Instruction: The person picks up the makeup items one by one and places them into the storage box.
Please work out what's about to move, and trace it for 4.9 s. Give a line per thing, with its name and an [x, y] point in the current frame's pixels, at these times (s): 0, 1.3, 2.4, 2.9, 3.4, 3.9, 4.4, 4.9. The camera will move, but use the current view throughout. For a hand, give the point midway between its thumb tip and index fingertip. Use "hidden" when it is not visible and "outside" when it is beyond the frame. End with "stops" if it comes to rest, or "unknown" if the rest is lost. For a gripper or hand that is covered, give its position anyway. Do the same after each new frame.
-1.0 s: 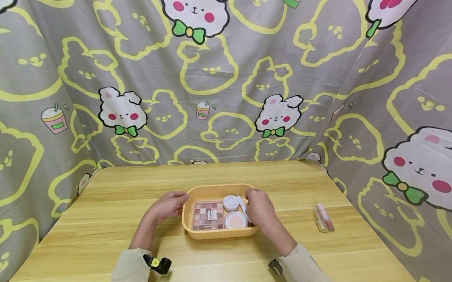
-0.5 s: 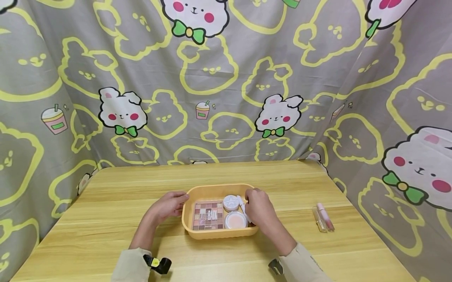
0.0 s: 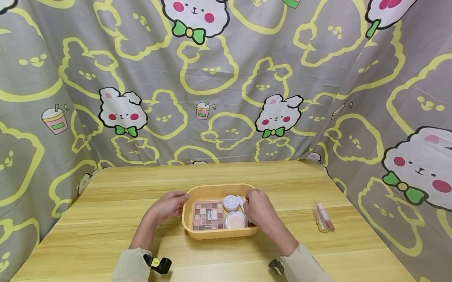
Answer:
black lipstick tube: hidden hidden [248, 200] [248, 199] [248, 199] [250, 204] [252, 209] [252, 209]
right hand: [249, 206] [250, 216] [246, 218] [245, 218] [244, 217] [241, 210] [246, 197] [260, 193]

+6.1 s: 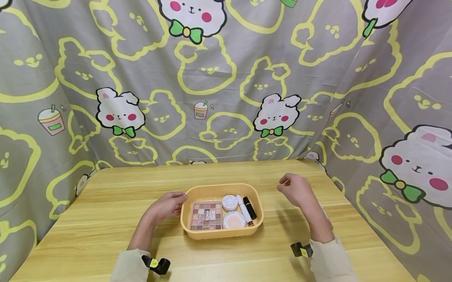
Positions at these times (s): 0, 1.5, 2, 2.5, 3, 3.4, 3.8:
right hand: [281, 187] [307, 199] [308, 203] [309, 206] [313, 203] [315, 208] [318, 211]

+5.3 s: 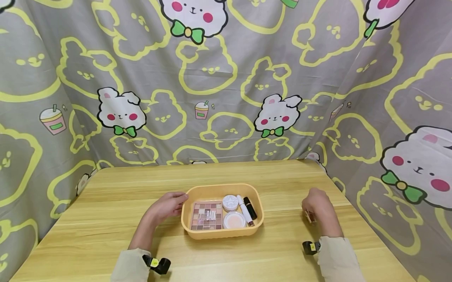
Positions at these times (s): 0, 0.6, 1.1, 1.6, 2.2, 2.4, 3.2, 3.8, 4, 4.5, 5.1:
gold lipstick tube: hidden [311, 217] [312, 217] [308, 212] [300, 201] [299, 200] [294, 196] [284, 193] [282, 192] [275, 190] [265, 189]

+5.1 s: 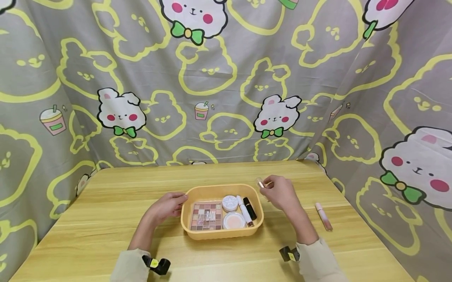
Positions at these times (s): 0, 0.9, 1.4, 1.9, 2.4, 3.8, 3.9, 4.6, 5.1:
gold lipstick tube: [264, 190] [244, 197] [236, 205] [231, 211] [229, 216] [231, 218] [231, 218] [228, 214] [228, 214]
right hand: [263, 188] [245, 198] [236, 208] [232, 216] [232, 221] [238, 223] [239, 223] [234, 221] [233, 221]

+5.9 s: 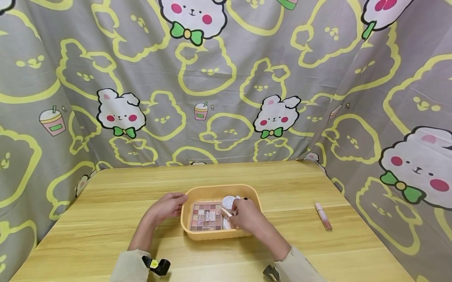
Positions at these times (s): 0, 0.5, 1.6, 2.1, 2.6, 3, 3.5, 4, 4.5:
right hand: [232, 219] [233, 215] [243, 202] [254, 195] [264, 190] [275, 187] [288, 187] [300, 188] [310, 191]

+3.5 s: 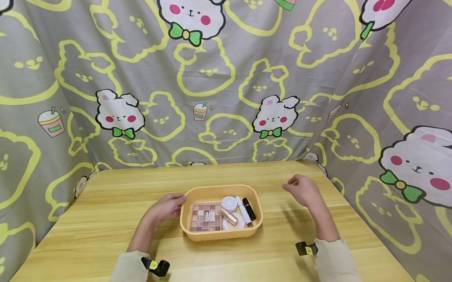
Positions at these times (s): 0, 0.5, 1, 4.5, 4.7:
right hand: [288, 187] [299, 187] [309, 191] unknown

